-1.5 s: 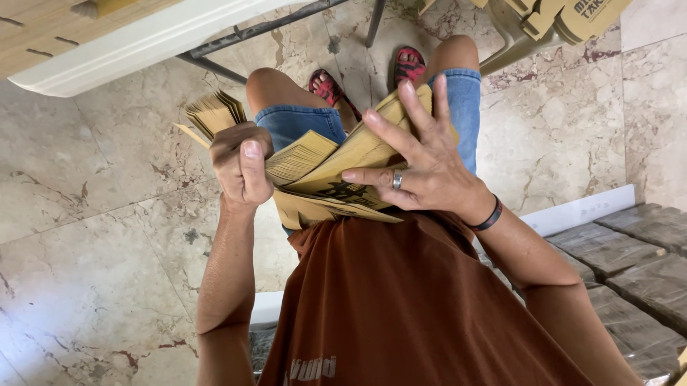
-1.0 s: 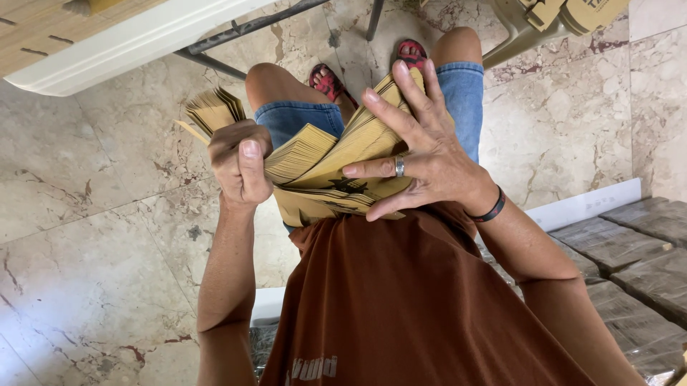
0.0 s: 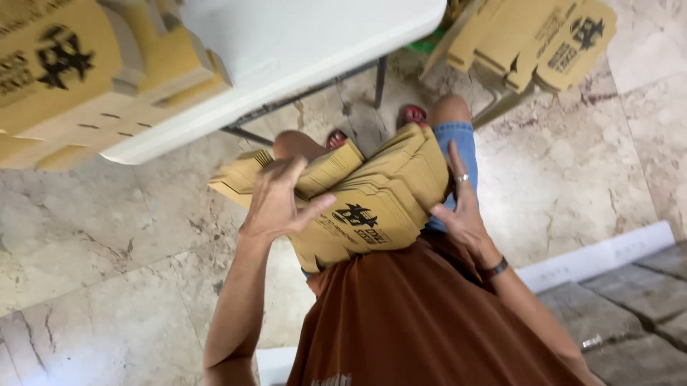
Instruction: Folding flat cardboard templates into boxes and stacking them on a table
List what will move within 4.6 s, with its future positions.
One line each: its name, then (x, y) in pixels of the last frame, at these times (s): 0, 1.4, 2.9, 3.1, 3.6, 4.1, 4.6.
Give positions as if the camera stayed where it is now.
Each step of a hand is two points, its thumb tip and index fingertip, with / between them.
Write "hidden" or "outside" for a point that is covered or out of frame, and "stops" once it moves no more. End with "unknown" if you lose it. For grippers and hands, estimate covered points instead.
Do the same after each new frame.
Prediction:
bundle of printed cardboard box templates: (346, 202) outside outside outside outside outside (30, 28)
left hand: (327, 200)/(305, 179) outside outside outside outside outside outside
right hand: (427, 214)/(453, 144) outside outside outside outside outside outside

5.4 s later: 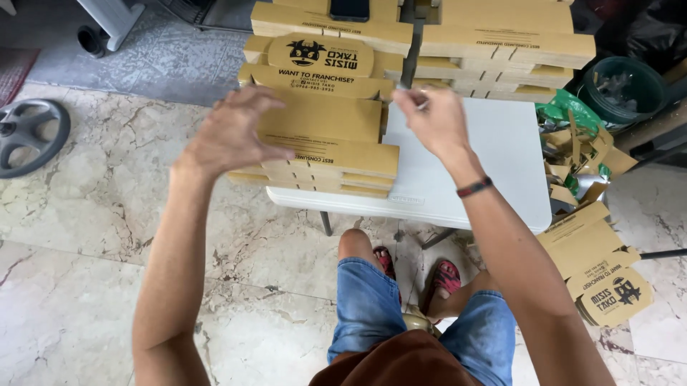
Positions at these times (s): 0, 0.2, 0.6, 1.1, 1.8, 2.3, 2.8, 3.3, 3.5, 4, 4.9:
bundle of printed cardboard box templates: (590, 261) (590, 261) (590, 261) (590, 261) (587, 265) (595, 261) (599, 262) (637, 258) (686, 248) outside (546, 140)
left hand: (297, 158)/(285, 109) (298, 171)/(295, 128) (294, 169)/(292, 129) (341, 194)/(351, 164) (548, 253)/(536, 238) (551, 255)/(537, 239) (556, 256)/(542, 239) (603, 235)/(558, 219) (615, 239)/(581, 215) (578, 156)/(554, 98) (488, 158)/(468, 139)
right hand: (395, 94)/(397, 102) (473, 176)/(465, 177) (551, 329)/(535, 330) (560, 353)/(560, 357) (613, 310)/(610, 321) (618, 301)/(631, 321) (619, 303)/(628, 321) (667, 286)/(662, 287) outside outside outside/(654, 92)

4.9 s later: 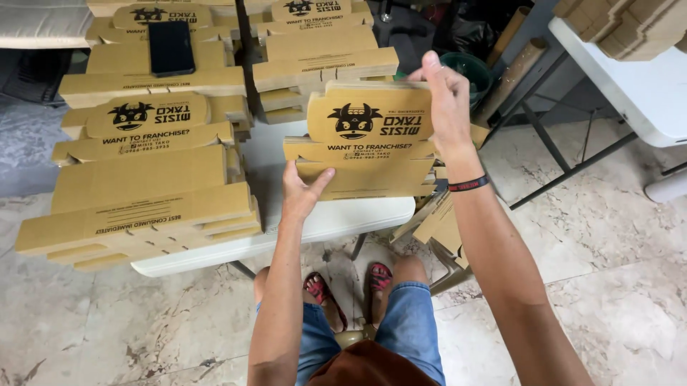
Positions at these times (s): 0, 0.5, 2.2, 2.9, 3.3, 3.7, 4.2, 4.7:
bundle of printed cardboard box templates: (363, 145) (369, 141) (427, 238) (376, 309) (340, 334) (326, 330) (315, 351) (306, 346)
left hand: (332, 170)/(314, 157) (332, 172)/(317, 166) (361, 249)/(370, 259) (333, 300)/(329, 303) (305, 317)/(304, 302) (289, 326)/(286, 317) (316, 289)/(306, 271) (295, 289)/(289, 316)
right hand: (429, 56)/(407, 91) outside/(447, 48) unknown

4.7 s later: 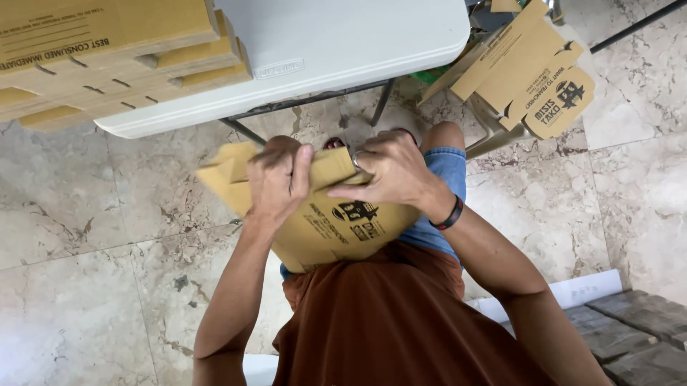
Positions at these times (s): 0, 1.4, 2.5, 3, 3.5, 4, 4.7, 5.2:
bundle of printed cardboard box templates: (322, 212) (345, 229) (347, 223) stops
left hand: (305, 148)/(301, 180) (254, 178)/(269, 212) (252, 179)/(261, 212) (253, 180)/(265, 212) (259, 178)/(266, 209) stops
right hand: (328, 202)/(362, 179) (402, 238)/(384, 227) (404, 238)/(384, 209) (401, 234)/(383, 207) (407, 260)/(374, 209) (398, 245)/(374, 210) (397, 230)/(374, 196) (396, 261)/(371, 211)

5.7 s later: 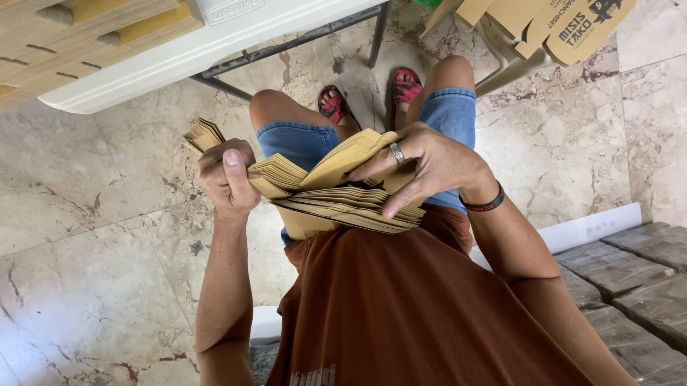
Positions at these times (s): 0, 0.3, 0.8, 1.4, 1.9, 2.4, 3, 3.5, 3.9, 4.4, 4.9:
right hand: (383, 220)/(355, 179) (382, 216)/(355, 175) (382, 217)/(353, 172) (378, 215)/(352, 169) (381, 212)/(352, 167) (369, 167)/(344, 165) (367, 219)/(342, 166) (372, 214)/(342, 164) (366, 197)/(344, 157) (377, 201)/(335, 171) (363, 221)/(337, 169)

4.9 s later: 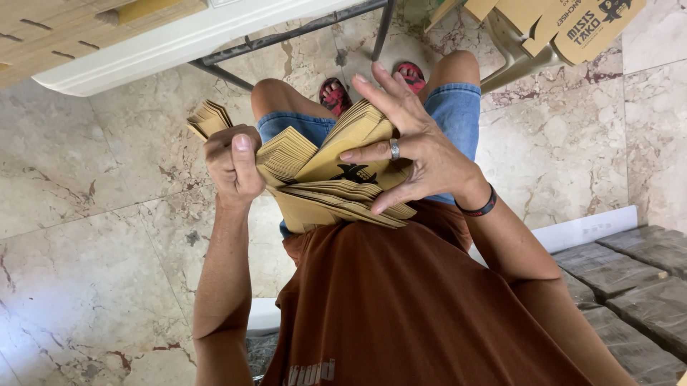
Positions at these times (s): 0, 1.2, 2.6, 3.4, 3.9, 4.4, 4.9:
bundle of printed cardboard box templates: (327, 175) (326, 175) (326, 168) (304, 168) (347, 140) (343, 142) (343, 132)
thin batch of printed cardboard box templates: hidden hidden hidden (416, 129) outside outside outside
left hand: (242, 134)/(240, 170) (242, 133)/(242, 168) (264, 124)/(268, 146) (274, 116)/(283, 94) (316, 112)/(316, 98) (322, 112)/(313, 81) (281, 130)/(298, 89)
right hand: (368, 212)/(344, 159) (365, 231)/(335, 161) (362, 197)/(353, 158) (540, 163)/(536, 151) outside (638, 4)/(630, 31) (513, 137)/(439, 92)

